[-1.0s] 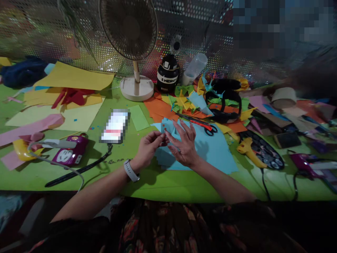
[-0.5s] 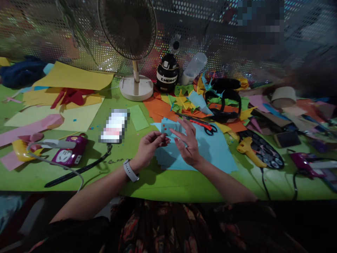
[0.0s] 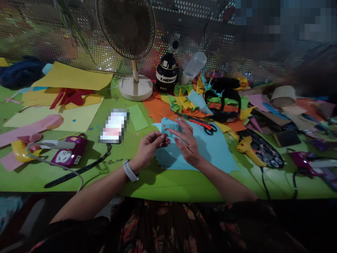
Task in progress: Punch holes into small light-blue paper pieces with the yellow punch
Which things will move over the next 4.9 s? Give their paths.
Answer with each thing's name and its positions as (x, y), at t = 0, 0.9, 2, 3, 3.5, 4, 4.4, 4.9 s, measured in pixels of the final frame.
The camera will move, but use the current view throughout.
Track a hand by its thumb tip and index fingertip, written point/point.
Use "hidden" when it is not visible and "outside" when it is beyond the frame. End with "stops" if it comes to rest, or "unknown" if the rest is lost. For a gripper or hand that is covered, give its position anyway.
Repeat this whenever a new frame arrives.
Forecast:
light-blue folded paper piece with orange dots: (168, 127) (168, 127) (172, 134) (172, 134) (172, 134) (170, 134) (172, 135) (173, 136)
left hand: (166, 136)/(164, 136) (167, 137)/(165, 137) (172, 142)/(170, 144) (173, 142)/(170, 144) (172, 142)/(168, 143) (173, 143)/(170, 144) (173, 143)/(171, 145) (172, 141)/(168, 142)
right hand: (175, 140)/(169, 130) (175, 140)/(167, 131) (173, 137)/(173, 121) (173, 136)/(173, 123) (174, 135)/(174, 123) (172, 136)/(172, 122) (171, 137)/(172, 122) (179, 127)/(177, 121)

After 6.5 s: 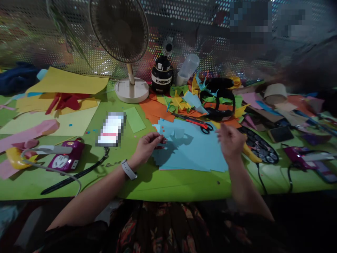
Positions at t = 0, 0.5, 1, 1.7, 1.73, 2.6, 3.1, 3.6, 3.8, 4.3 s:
yellow glue gun: (249, 152) (242, 143) (226, 143) (181, 141) (182, 141) (184, 142) stops
right hand: (219, 125)/(218, 131) (240, 151)/(247, 141) unknown

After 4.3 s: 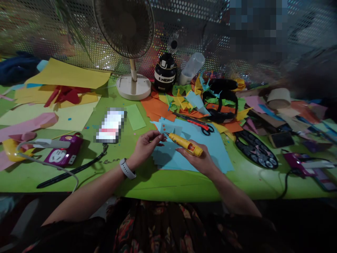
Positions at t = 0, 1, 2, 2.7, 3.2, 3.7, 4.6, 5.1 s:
light-blue folded paper piece with orange dots: (167, 127) (167, 128) (156, 113) (147, 107) (146, 107) (147, 109) (146, 110) (159, 123)
yellow glue gun: (186, 144) (187, 145) (245, 150) (241, 149) (246, 154) stops
left hand: (164, 136)/(164, 136) (163, 137)/(164, 137) (150, 121)/(149, 121) (140, 115)/(139, 115) (140, 115)/(140, 116) (142, 117)/(142, 117) (142, 117)/(142, 118) (155, 127)/(155, 127)
right hand: (177, 150)/(183, 151) (177, 150)/(185, 152) (243, 154)/(250, 146) (239, 144)/(243, 146) (218, 135)/(219, 128) (152, 139)/(150, 128) (156, 129)/(153, 127) (182, 126)/(171, 121)

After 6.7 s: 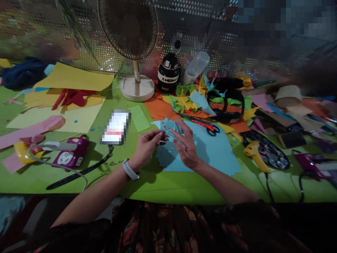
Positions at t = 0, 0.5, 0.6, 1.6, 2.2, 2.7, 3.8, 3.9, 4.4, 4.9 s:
left hand: (165, 133)/(164, 133) (165, 133)/(164, 133) (165, 133)/(164, 133) (166, 134)/(165, 134) (166, 134)/(167, 135) (167, 135)/(167, 137) (167, 135)/(167, 138) (167, 135)/(167, 138) stops
right hand: (174, 142)/(169, 130) (174, 141)/(167, 129) (174, 142)/(167, 129) (176, 139)/(171, 128) (177, 133)/(175, 122) (177, 133)/(176, 121) (177, 133)/(175, 121) (177, 133)/(175, 121) (175, 135)/(174, 122) (175, 136)/(173, 122)

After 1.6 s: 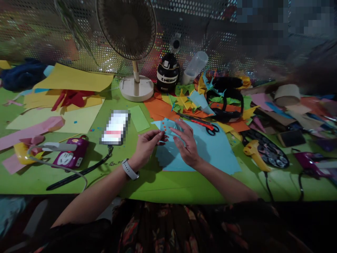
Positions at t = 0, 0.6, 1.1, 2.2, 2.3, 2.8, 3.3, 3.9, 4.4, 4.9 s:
left hand: (165, 133)/(164, 134) (166, 134)/(166, 135) (167, 135)/(167, 137) (166, 135)/(167, 137) (166, 135)/(167, 137) (169, 137)/(166, 139) (168, 136)/(165, 140) (169, 137)/(166, 141) (169, 137)/(167, 134) (162, 131)/(166, 136)
right hand: (175, 139)/(170, 127) (176, 133)/(174, 122) (177, 133)/(175, 121) (176, 133)/(175, 121) (176, 133)/(174, 121) (175, 135)/(173, 121) (175, 135)/(172, 122) (174, 135)/(172, 123) (176, 132)/(173, 122) (178, 129)/(175, 121)

